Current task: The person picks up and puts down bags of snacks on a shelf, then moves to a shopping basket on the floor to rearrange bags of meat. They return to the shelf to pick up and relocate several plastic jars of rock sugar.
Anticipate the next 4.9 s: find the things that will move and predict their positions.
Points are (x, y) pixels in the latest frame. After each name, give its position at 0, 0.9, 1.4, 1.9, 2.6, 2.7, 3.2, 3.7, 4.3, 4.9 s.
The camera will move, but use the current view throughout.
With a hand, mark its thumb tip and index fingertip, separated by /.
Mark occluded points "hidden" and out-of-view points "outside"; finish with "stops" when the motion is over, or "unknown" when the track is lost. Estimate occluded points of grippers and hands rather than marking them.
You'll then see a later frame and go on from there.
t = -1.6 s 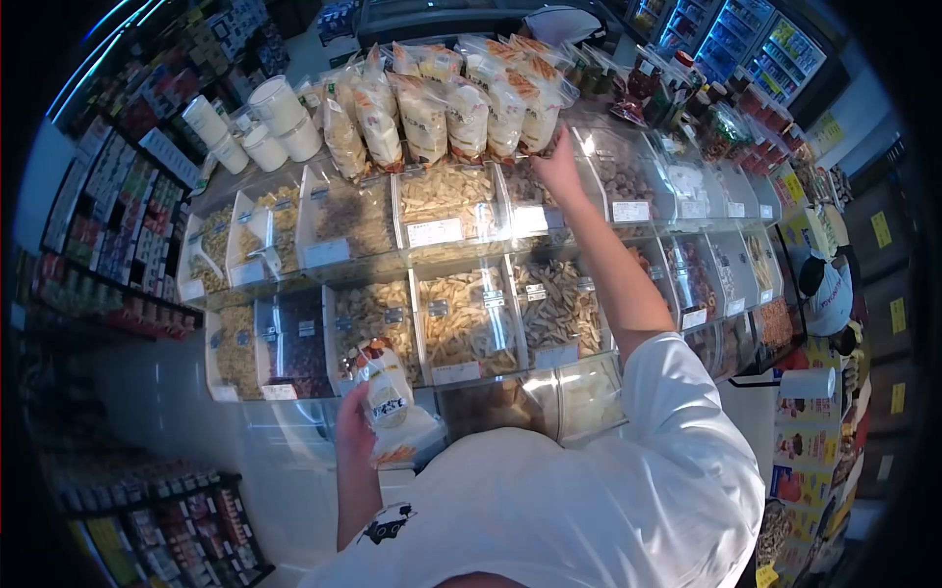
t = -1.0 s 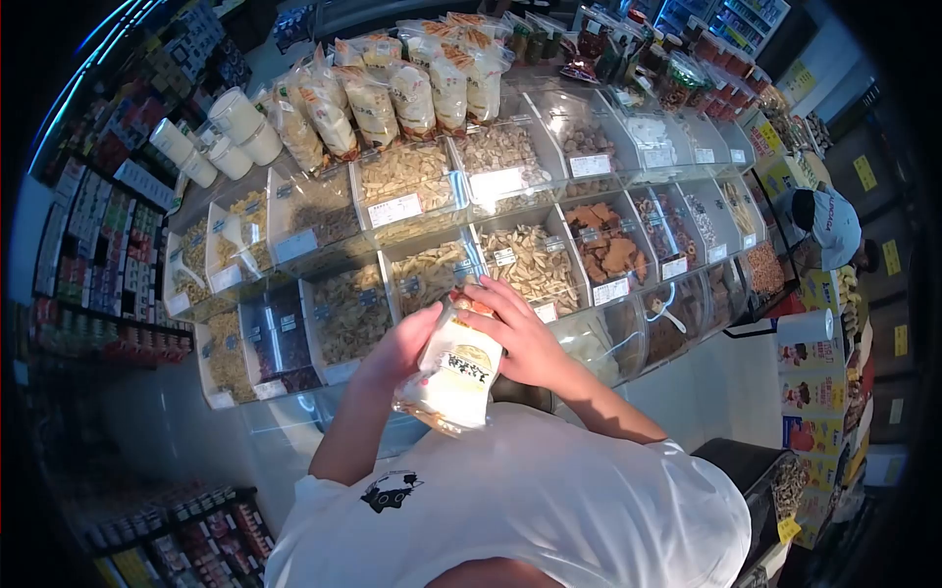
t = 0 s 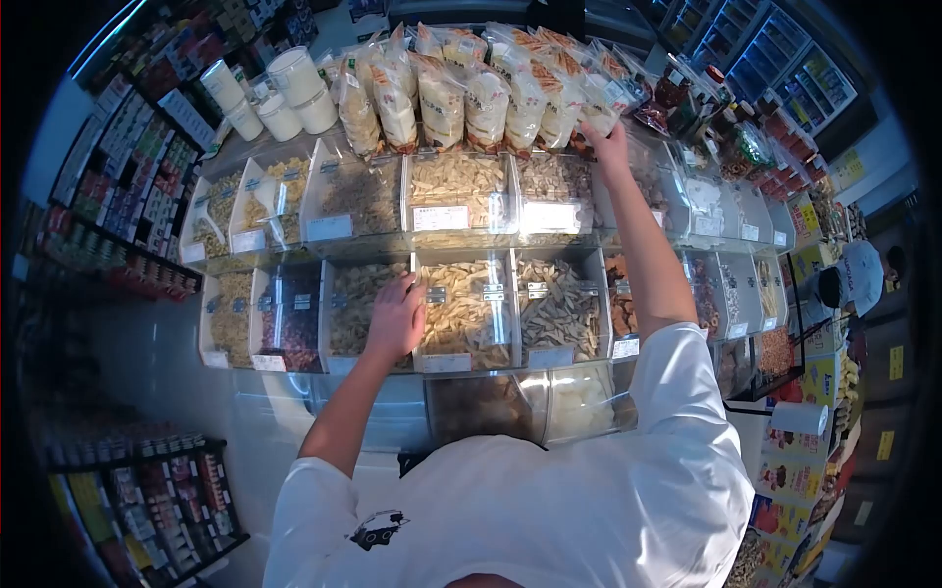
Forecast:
left hand: (420, 308)/(422, 287) (418, 310)/(422, 293) (359, 334)/(364, 313) (357, 329)/(362, 311) stops
right hand: (582, 123)/(593, 112) (501, 322)/(505, 305) stops

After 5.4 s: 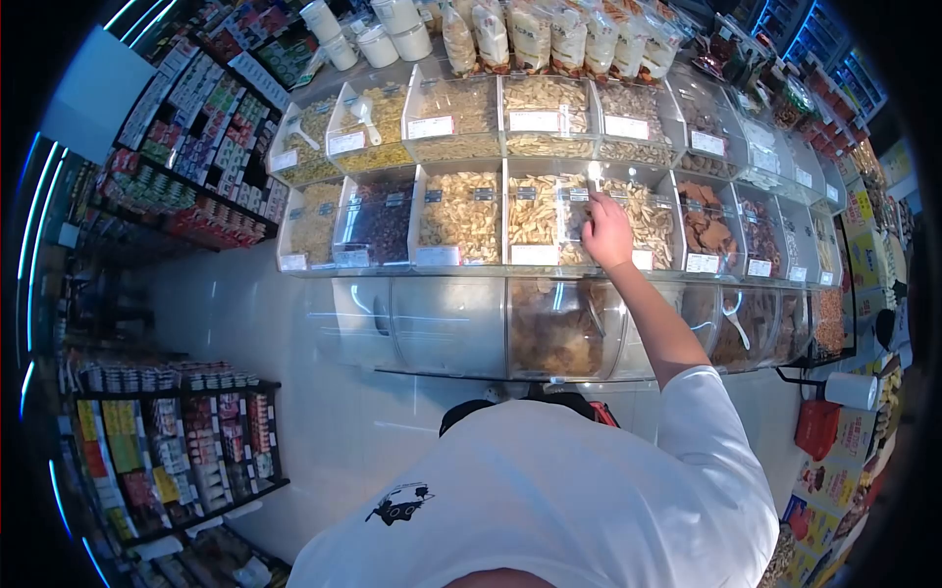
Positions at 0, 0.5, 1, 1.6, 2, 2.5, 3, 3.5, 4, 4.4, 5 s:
left hand: (433, 440)/(434, 434) (392, 422)/(396, 418) (361, 421)/(361, 422) (443, 413)/(444, 411) (469, 485)/(466, 479) (491, 475)/(492, 470) (531, 432)/(534, 430) (474, 422)/(472, 422) (543, 416)/(546, 416) (703, 511)/(716, 501) unknown
right hand: (590, 222)/(591, 206) (539, 368)/(542, 351) (561, 492)/(566, 492) (525, 519)/(532, 513) (566, 566)/(569, 562) (570, 559)/(571, 557) (591, 539)/(595, 533) (596, 536)/(597, 532) (618, 529)/(618, 524) (667, 489)/(667, 481) unknown

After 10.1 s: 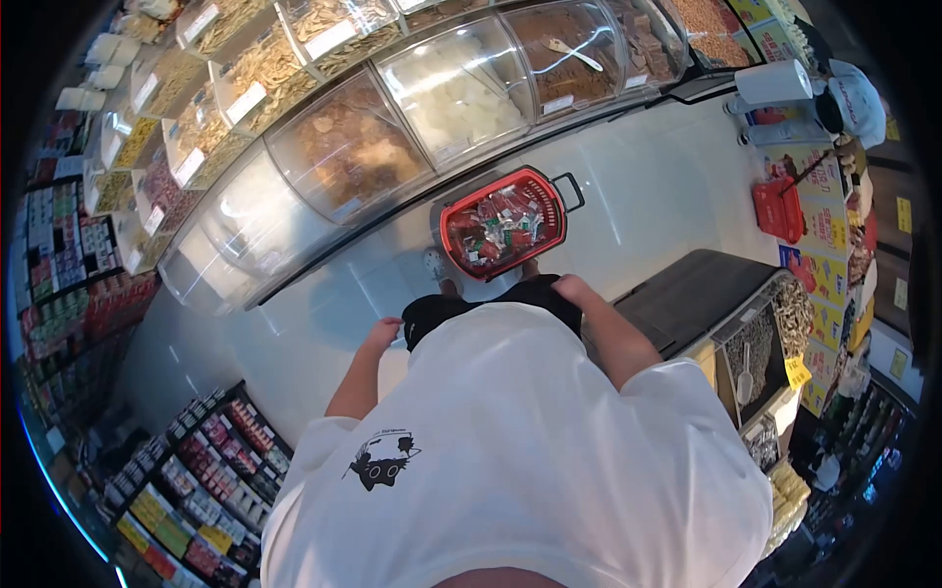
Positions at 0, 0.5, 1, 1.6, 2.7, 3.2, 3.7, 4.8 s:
clear bag of red meat with green label: hidden hidden (485, 232) (469, 224) (481, 238) (486, 235) (512, 208) (523, 224)
left hand: (397, 326)/(402, 322) (394, 312)/(399, 309) (467, 335)/(440, 316) (453, 323)/(431, 307) (452, 318)/(434, 305) stops
right hand: (551, 286)/(556, 285) (532, 319)/(536, 321) (495, 292)/(499, 279) (472, 216)/(486, 228) (478, 245)/(492, 239) (482, 244)/(496, 237) (508, 210)/(519, 210) (523, 228)/(528, 230)

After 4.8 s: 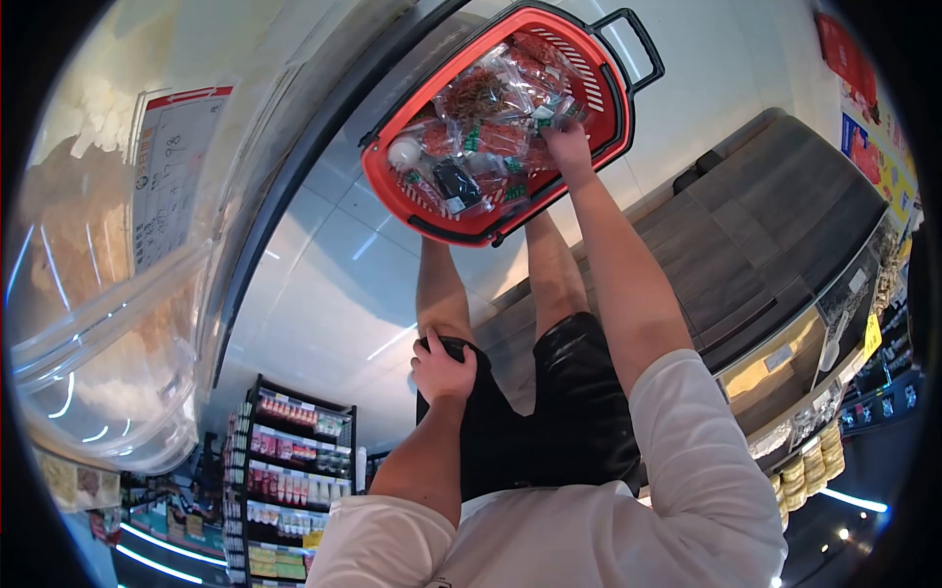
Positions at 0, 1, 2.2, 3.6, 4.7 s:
clear bag of red meat with green label: (542, 123) (502, 150) (469, 181) stops
plastic jar of rock sugar: hidden hidden hidden (465, 314) (443, 360)
left hand: (464, 350)/(427, 330) (462, 346)/(426, 326) (457, 345)/(422, 326) (438, 295)/(461, 282) (414, 346)/(462, 333)
right hand: (543, 128)/(550, 124) (513, 138)/(505, 137) (503, 108)/(498, 87) (476, 336)/(463, 304) (483, 136)/(472, 117)

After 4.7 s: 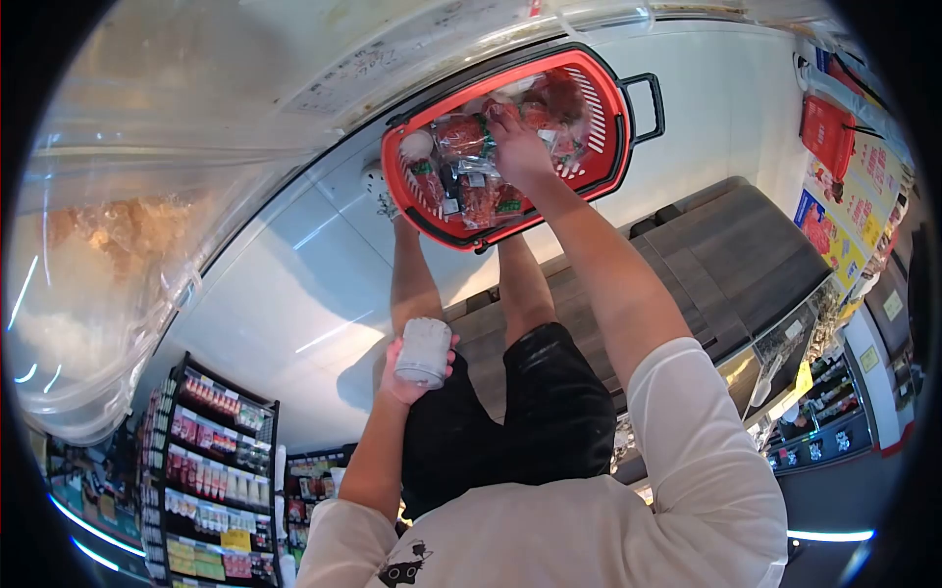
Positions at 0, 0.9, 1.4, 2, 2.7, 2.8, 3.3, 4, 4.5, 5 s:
plastic jar of rock sugar: (424, 353) (424, 347) (429, 349) (435, 373) (343, 420) (332, 426) (299, 441) hidden hidden (106, 517)
plastic jar of rock sugar: hidden hidden (475, 106) (563, 160) (688, 330) (681, 336) (348, 472) hidden hidden hidden
left hand: (397, 335)/(445, 329) (397, 327)/(443, 322) (400, 328)/(446, 323) (409, 360)/(447, 349) (409, 505)/(420, 484) (404, 495)/(410, 474) (286, 439)/(276, 419) (217, 578)/(209, 552) (196, 535)/(195, 515) (103, 522)/(94, 505)
right hand: (502, 148)/(496, 129) (474, 112)/(498, 86) (452, 112)/(498, 98) (555, 183)/(592, 151) (676, 345)/(711, 279) (671, 358)/(714, 283) (351, 500)/(347, 434) unknown

